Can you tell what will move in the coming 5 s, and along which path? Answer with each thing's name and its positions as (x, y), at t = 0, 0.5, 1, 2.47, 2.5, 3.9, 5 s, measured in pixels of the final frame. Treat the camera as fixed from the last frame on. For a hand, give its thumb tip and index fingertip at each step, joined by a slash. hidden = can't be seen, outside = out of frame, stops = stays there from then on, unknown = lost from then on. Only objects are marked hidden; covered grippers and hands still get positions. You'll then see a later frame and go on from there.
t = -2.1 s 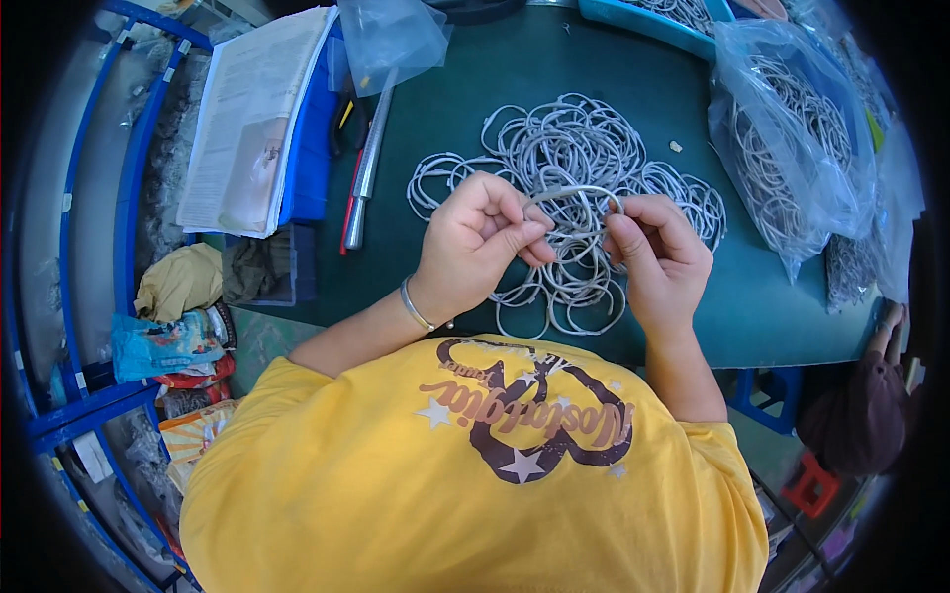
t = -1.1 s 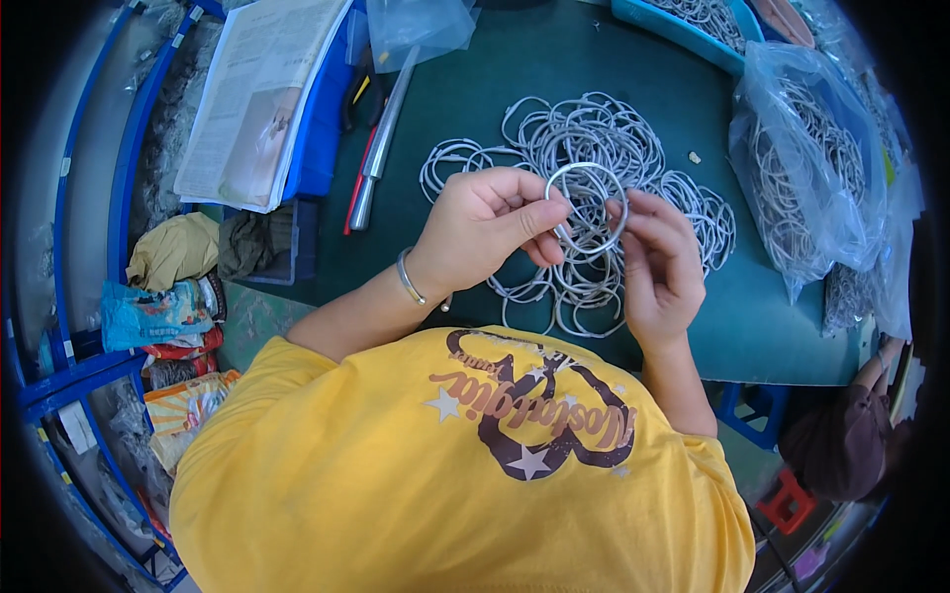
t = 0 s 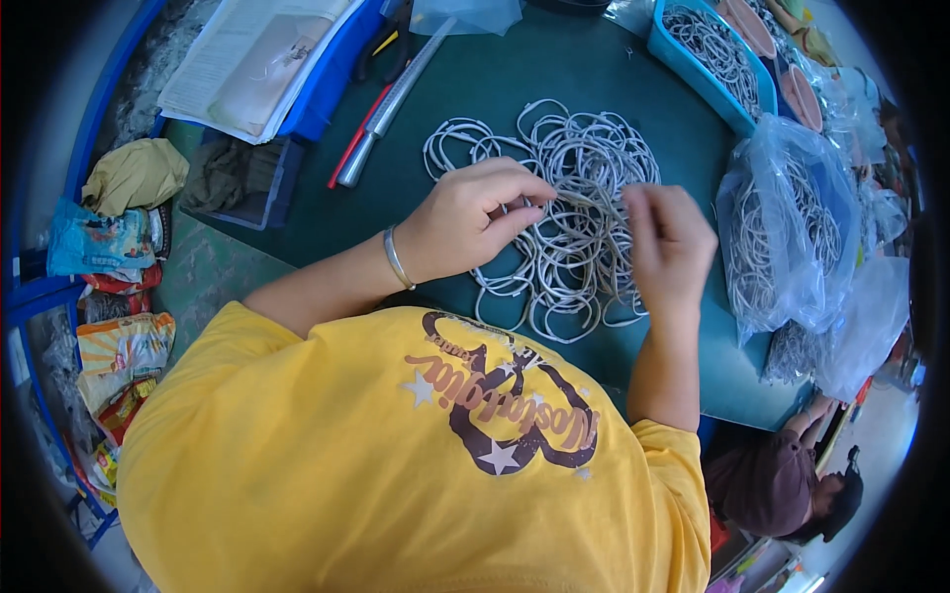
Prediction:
silver bangle: (582, 203) (598, 226) (602, 236) hidden hidden hidden hidden
silver bangle: hidden hidden hidden hidden hidden (617, 244) (606, 220)
left hand: (533, 217)/(550, 191) (562, 229)/(571, 220) (564, 247)/(568, 228) (532, 178)/(535, 167) (532, 178)/(535, 169) (578, 251)/(591, 227) (566, 219)/(578, 206)
right hand: (630, 195)/(637, 192) (627, 225)/(641, 204) (614, 246)/(611, 228) (764, 95)/(746, 90) (764, 97)/(746, 91) (631, 258)/(642, 246) (630, 260)/(643, 249)

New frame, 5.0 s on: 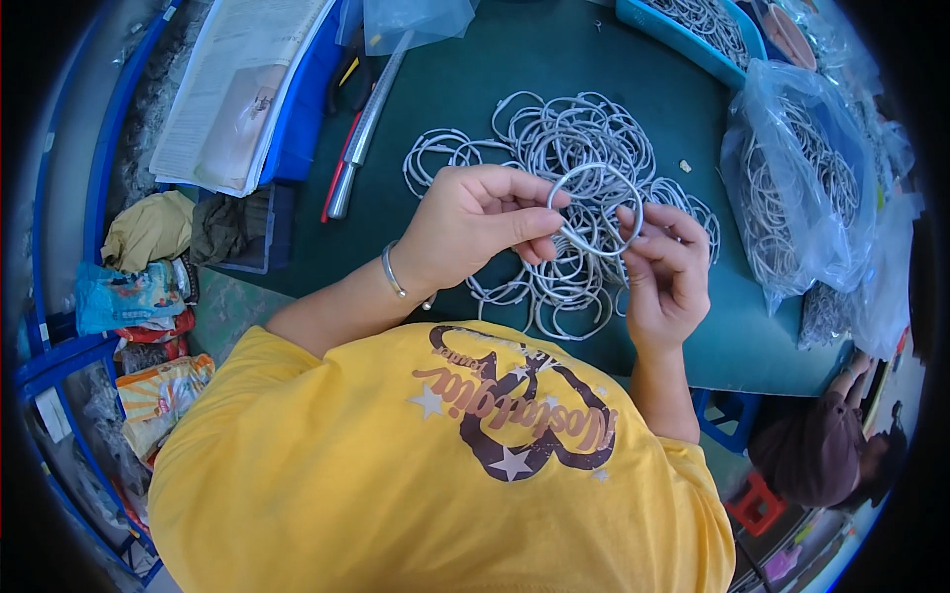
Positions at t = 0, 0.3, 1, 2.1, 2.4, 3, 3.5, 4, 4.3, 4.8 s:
silver bangle: hidden hidden hidden (554, 172) (568, 185) (573, 210) (585, 214) (622, 234) (812, 175) hidden
left hand: (551, 217)/(563, 199) (546, 216)/(556, 203) (524, 218)/(526, 186) (508, 158)/(512, 155) (515, 181)/(517, 176) (533, 219)/(536, 200) (545, 242)/(542, 224) (520, 192)/(512, 203) (486, 184)/(482, 202) (523, 232)/(536, 205)
right hand: (631, 246)/(640, 234) (655, 231)/(646, 204) (756, 180)/(760, 164) (591, 211)/(595, 197) (620, 204)/(628, 182) (598, 224)/(610, 202) (606, 218)/(612, 199) (612, 243)/(574, 239) (812, 189)/(820, 184) (661, 193)/(659, 176)

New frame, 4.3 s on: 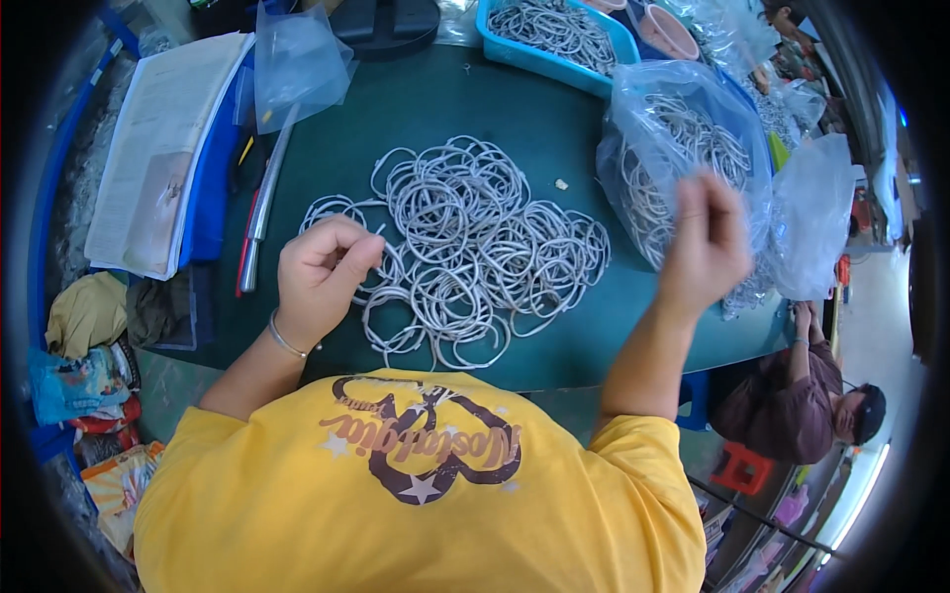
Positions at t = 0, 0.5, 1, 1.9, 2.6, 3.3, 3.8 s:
silver bangle: hidden hidden (414, 291) (459, 247) (449, 260) (467, 276) hidden
left hand: (370, 242)/(370, 259) (417, 279)/(425, 253) (422, 272)/(413, 259) (397, 233)/(417, 247) (409, 264)/(405, 236) (417, 297)/(427, 299) (400, 323)/(404, 315)
right hand: (687, 179)/(696, 172) (534, 220)/(528, 205) (455, 249)/(456, 234) (496, 258)/(498, 245) (507, 251)/(488, 243) (488, 275)/(495, 256) (572, 160)/(564, 136)

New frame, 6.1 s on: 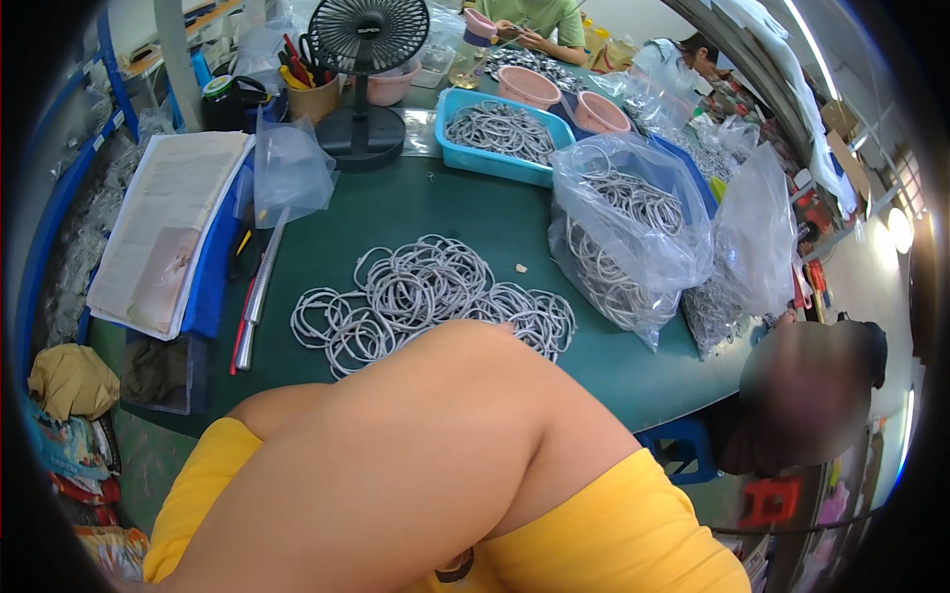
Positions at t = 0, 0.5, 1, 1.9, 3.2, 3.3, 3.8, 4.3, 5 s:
silver bangle: hidden hidden hidden hidden (432, 364) (426, 352) (420, 331) (422, 340) (423, 340)
left hand: (538, 317)/(554, 324) (541, 320)/(557, 324) (551, 326)/(565, 329) (558, 333)/(571, 335) (417, 368)/(410, 357) (399, 362)/(393, 351) (375, 337)/(385, 331) (373, 334)/(387, 333) (385, 349)/(388, 329)

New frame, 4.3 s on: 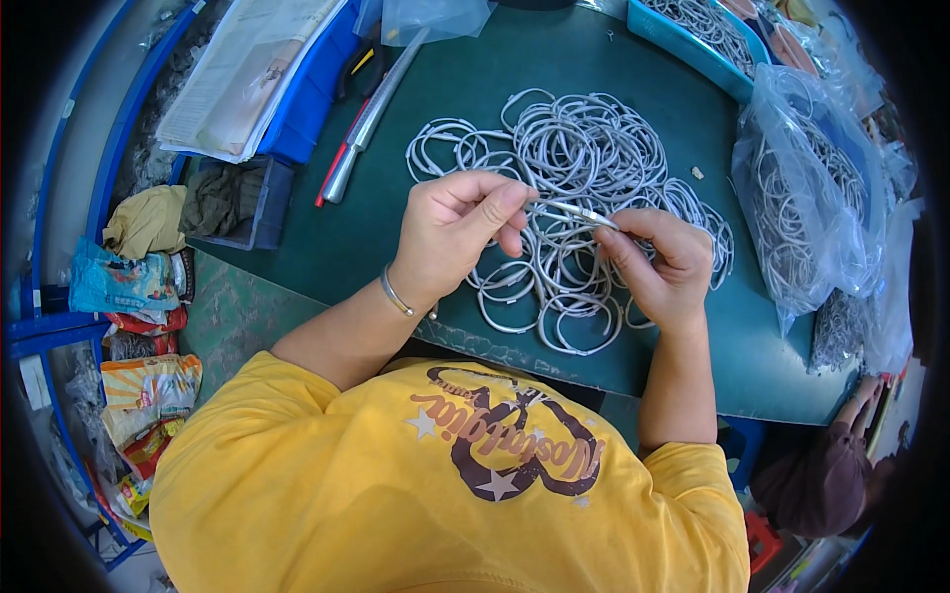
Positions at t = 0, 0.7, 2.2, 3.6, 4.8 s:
silver bangle: hidden hidden hidden (577, 205) (591, 246)
left hand: (514, 189)/(531, 193) (525, 212)/(536, 188) (547, 294)/(555, 243) (549, 179)/(551, 171) (563, 238)/(562, 241)
right hand: (603, 233)/(608, 225) (616, 224)/(613, 212) (685, 156)/(679, 153) (627, 216)/(618, 196) (599, 249)/(600, 239)

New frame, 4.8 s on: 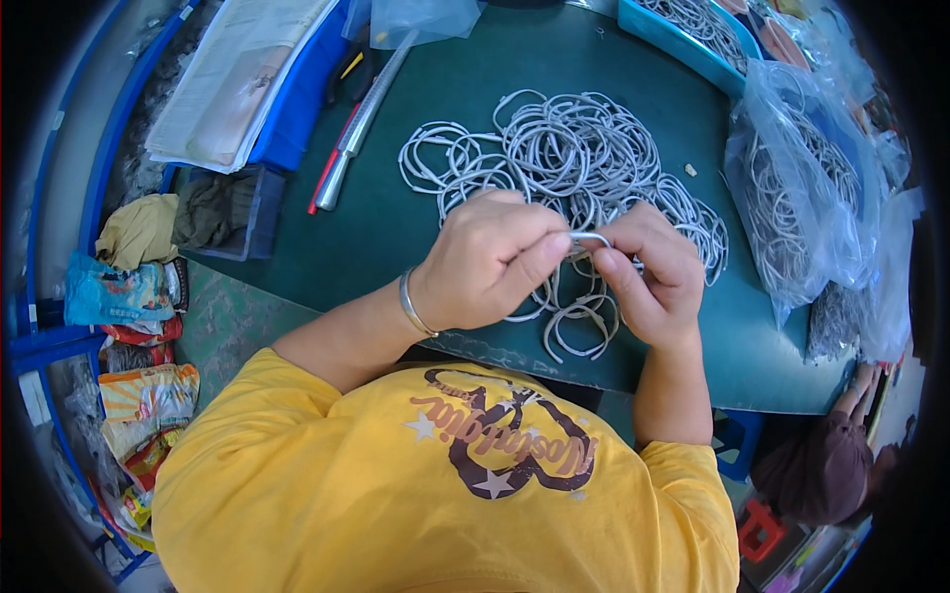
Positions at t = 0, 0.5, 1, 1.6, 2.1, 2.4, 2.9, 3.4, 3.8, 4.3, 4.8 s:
silver bangle: (588, 249) (573, 303) (575, 285) (567, 296) (550, 252) (659, 87) hidden hidden hidden hidden hidden
silver bangle: hidden hidden hidden hidden hidden hidden hidden (590, 217) (580, 192) (565, 233) (564, 221)
left hand: (560, 242)/(559, 244) (570, 307)/(564, 286) (572, 289)/(556, 274) (567, 267)/(559, 292) (539, 204)/(540, 249) (503, 169)/(529, 169) (542, 229)/(545, 196) (563, 247)/(555, 223) (541, 227)/(540, 160) (527, 271)/(536, 260) (520, 201)/(517, 183)
right hand: (596, 252)/(596, 242) (571, 336)/(580, 313) (569, 320)/(583, 300) (575, 315)/(571, 291) (603, 247)/(587, 230) (702, 79)/(684, 86) (674, 149)/(665, 134) (623, 213)/(617, 192) (639, 198)/(638, 177) (639, 226)/(630, 202) (601, 257)/(594, 250)

